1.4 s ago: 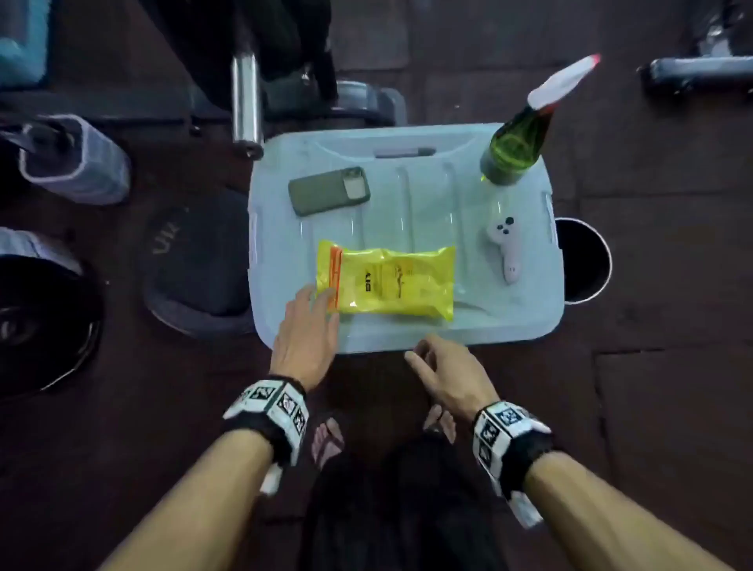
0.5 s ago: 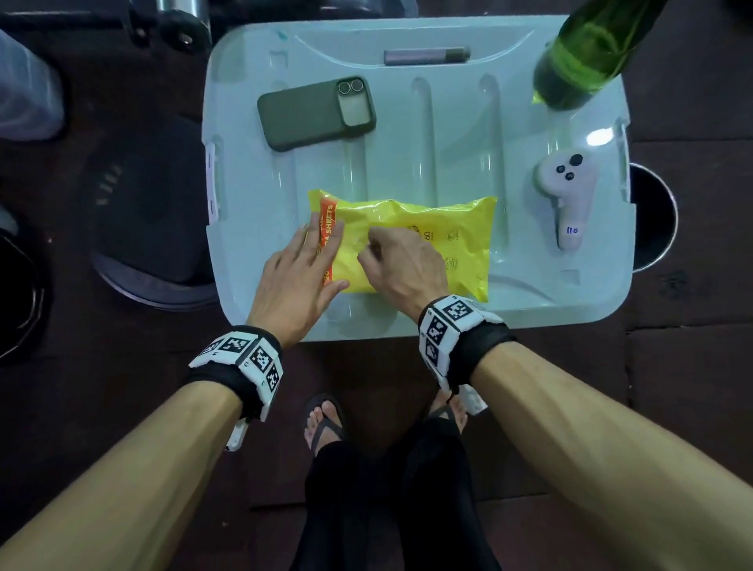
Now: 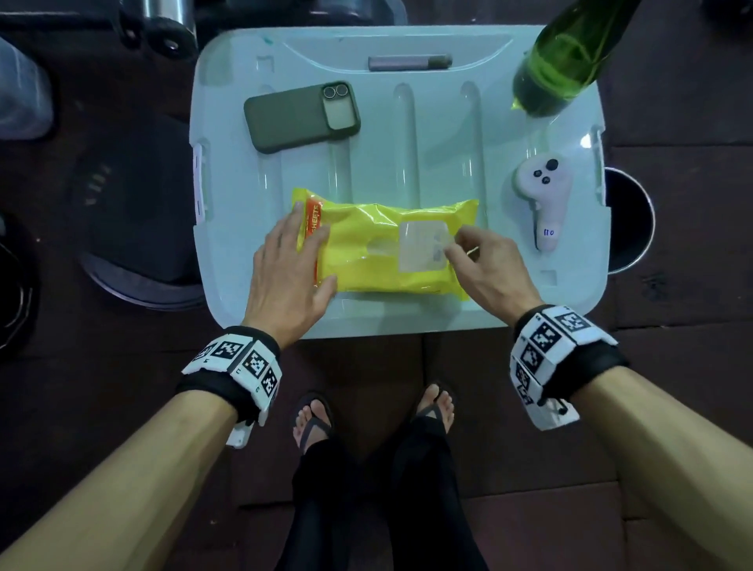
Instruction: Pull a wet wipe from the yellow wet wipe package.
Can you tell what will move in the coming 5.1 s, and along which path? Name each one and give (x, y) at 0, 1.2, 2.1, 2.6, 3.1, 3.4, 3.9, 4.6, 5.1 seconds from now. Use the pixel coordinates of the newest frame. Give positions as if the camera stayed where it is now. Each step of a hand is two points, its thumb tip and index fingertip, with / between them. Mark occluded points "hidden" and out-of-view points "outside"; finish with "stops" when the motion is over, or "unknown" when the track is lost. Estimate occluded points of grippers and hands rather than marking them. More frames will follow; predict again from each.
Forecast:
white wet wipe: (380, 247) hidden (388, 241) (392, 241) (395, 250) (373, 235) (370, 233) (381, 236) (385, 234)
left hand: (332, 274)/(325, 228) (380, 246)/(370, 255) (375, 237)/(375, 238) (382, 235)/(380, 236) (392, 247)/(388, 245) (348, 215)/(348, 208) (344, 211)/(345, 214) (370, 216)/(364, 212) (371, 221)/(367, 235)

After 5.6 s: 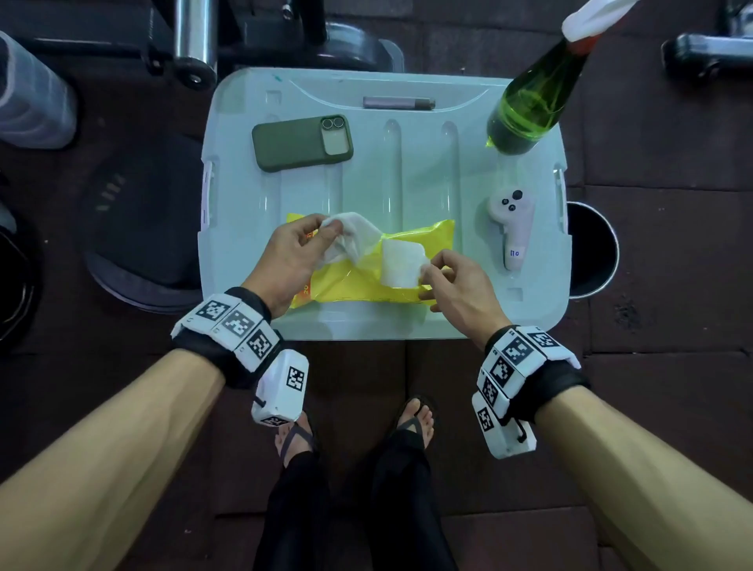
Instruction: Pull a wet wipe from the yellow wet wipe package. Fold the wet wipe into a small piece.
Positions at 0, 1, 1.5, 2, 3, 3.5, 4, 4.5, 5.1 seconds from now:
yellow wet wipe package: (372, 265) (371, 266) (370, 268) (377, 265) (353, 277) (353, 277) (353, 277) (353, 277) hidden
white wet wipe: (349, 237) (340, 271) (328, 231) (286, 228) (10, 492) hidden hidden hidden hidden
left hand: (335, 225)/(347, 230) (353, 244)/(338, 256) (302, 217)/(293, 224) (285, 256)/(281, 241) outside unknown
right hand: (423, 265)/(430, 281) (409, 276)/(413, 291) (412, 262)/(419, 278) (328, 297)/(341, 251) (106, 413)/(94, 325) unknown

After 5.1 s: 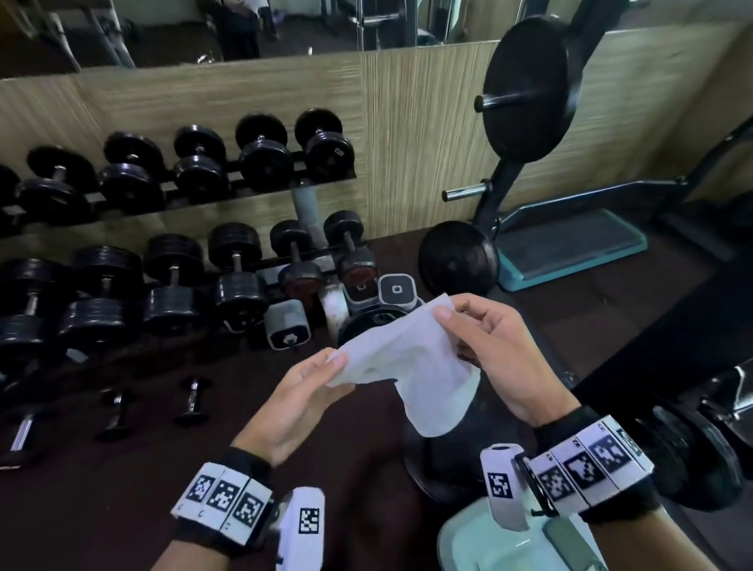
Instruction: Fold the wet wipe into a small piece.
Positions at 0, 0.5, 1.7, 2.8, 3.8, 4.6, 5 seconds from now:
white wet wipe: (414, 363) (352, 344) (215, 231) (301, 190) (253, 150) (254, 129) (262, 115)
left hand: (344, 353)/(365, 368) (298, 343)/(307, 326) (150, 222)/(163, 217) (267, 182)/(273, 181) (232, 154)/(233, 148) (226, 115)/(231, 117) (246, 120)/(246, 108)
right hand: (439, 311)/(427, 321) (399, 294)/(387, 283) (286, 203)/(267, 198) (327, 163)/(324, 165) (269, 144)/(271, 141) (279, 117)/(276, 114) (286, 116)/(283, 112)

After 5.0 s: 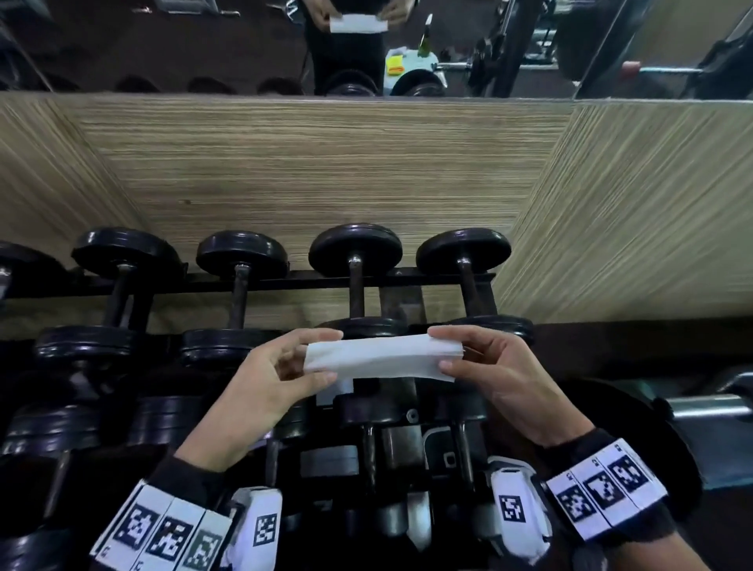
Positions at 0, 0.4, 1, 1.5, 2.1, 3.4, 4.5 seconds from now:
white wet wipe: (382, 357) (390, 330) (380, 319) (334, 299) (307, 299) (327, 297) (311, 309)
left hand: (338, 376)/(345, 338) (348, 334)/(350, 331) (355, 300)/(367, 315) (320, 295)/(331, 305) (299, 306)/(306, 313) (322, 345)/(335, 337) (303, 284)/(321, 286)
right hand: (443, 368)/(433, 333) (443, 322)/(434, 318) (429, 270)/(422, 269) (357, 255)/(353, 244) (338, 244)/(331, 249) (354, 237)/(350, 238) (321, 311)/(310, 305)

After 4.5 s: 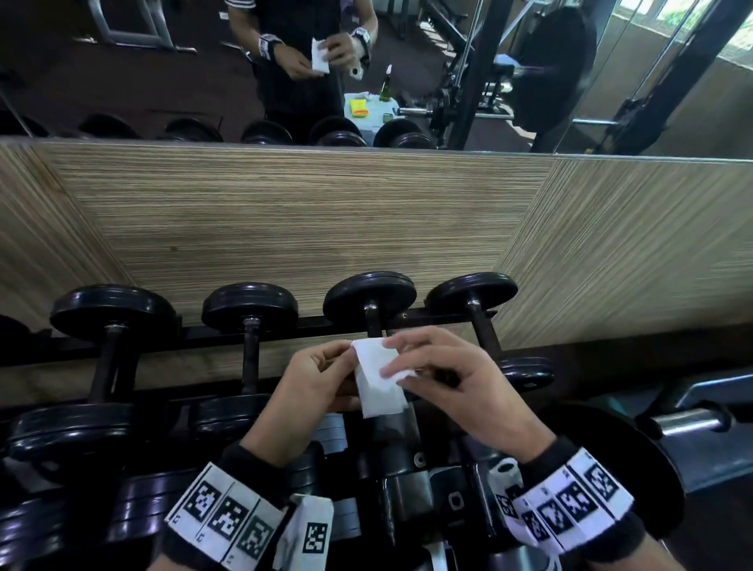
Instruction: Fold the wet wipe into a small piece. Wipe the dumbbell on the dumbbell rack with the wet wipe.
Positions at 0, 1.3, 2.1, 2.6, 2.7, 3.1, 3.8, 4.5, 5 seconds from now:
white wet wipe: (380, 376) (396, 376) (395, 382) (388, 381) (388, 380) (388, 379) (383, 395) (366, 412) (472, 404)
left hand: (363, 348)/(378, 348) (379, 351)/(380, 337) (373, 372)/(385, 360) (371, 377)/(389, 372) (375, 371)/(376, 362) (388, 391)/(390, 375) (375, 405)/(372, 398) (349, 418)/(354, 396) (373, 396)/(381, 390)
right hand: (399, 380)/(387, 375) (399, 373)/(392, 352) (411, 367)/(410, 366) (398, 375)/(394, 365) (398, 382)/(392, 357) (398, 372)/(396, 347) (381, 411)/(377, 395) (367, 427)/(366, 401) (471, 412)/(464, 403)

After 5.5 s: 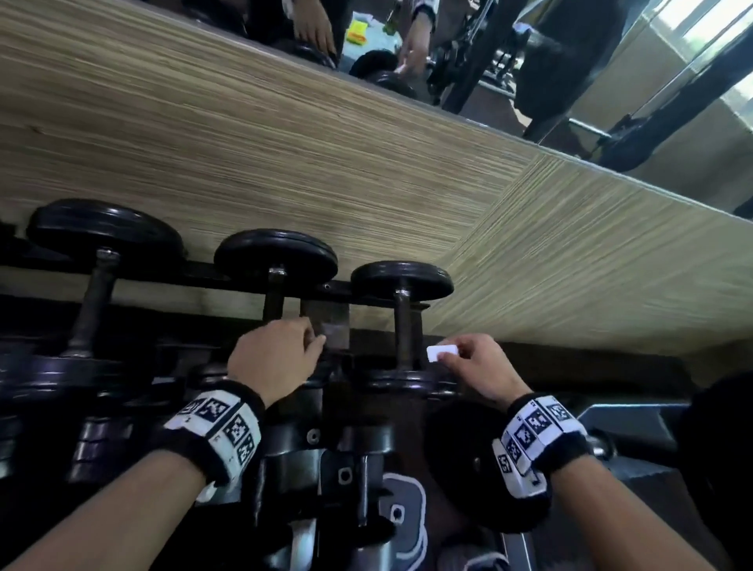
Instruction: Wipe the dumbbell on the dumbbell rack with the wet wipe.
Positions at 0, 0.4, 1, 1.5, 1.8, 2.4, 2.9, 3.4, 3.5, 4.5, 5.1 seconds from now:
white wet wipe: (441, 352) (414, 358) (402, 361) (418, 364) (424, 365) (416, 363) (410, 365) (426, 350) (420, 354) (402, 360) (390, 359)
left hand: (324, 334)/(310, 345) (313, 332)/(305, 342) (311, 332)/(305, 343) (311, 332)/(308, 343) (311, 331)/(308, 340) (309, 329)/(307, 339) (310, 329)/(308, 340) (363, 334)/(360, 331) (406, 352)/(400, 334) (415, 361)/(412, 365) (399, 363)/(400, 367)
right hand: (440, 356)/(437, 353) (409, 366)/(408, 373) (404, 366)/(397, 366) (413, 370)/(427, 376) (423, 368)/(422, 373) (415, 368)/(431, 373) (416, 366)/(410, 366) (426, 358)/(425, 355) (421, 359)/(426, 349) (446, 338)/(434, 346) (449, 339)/(436, 348)

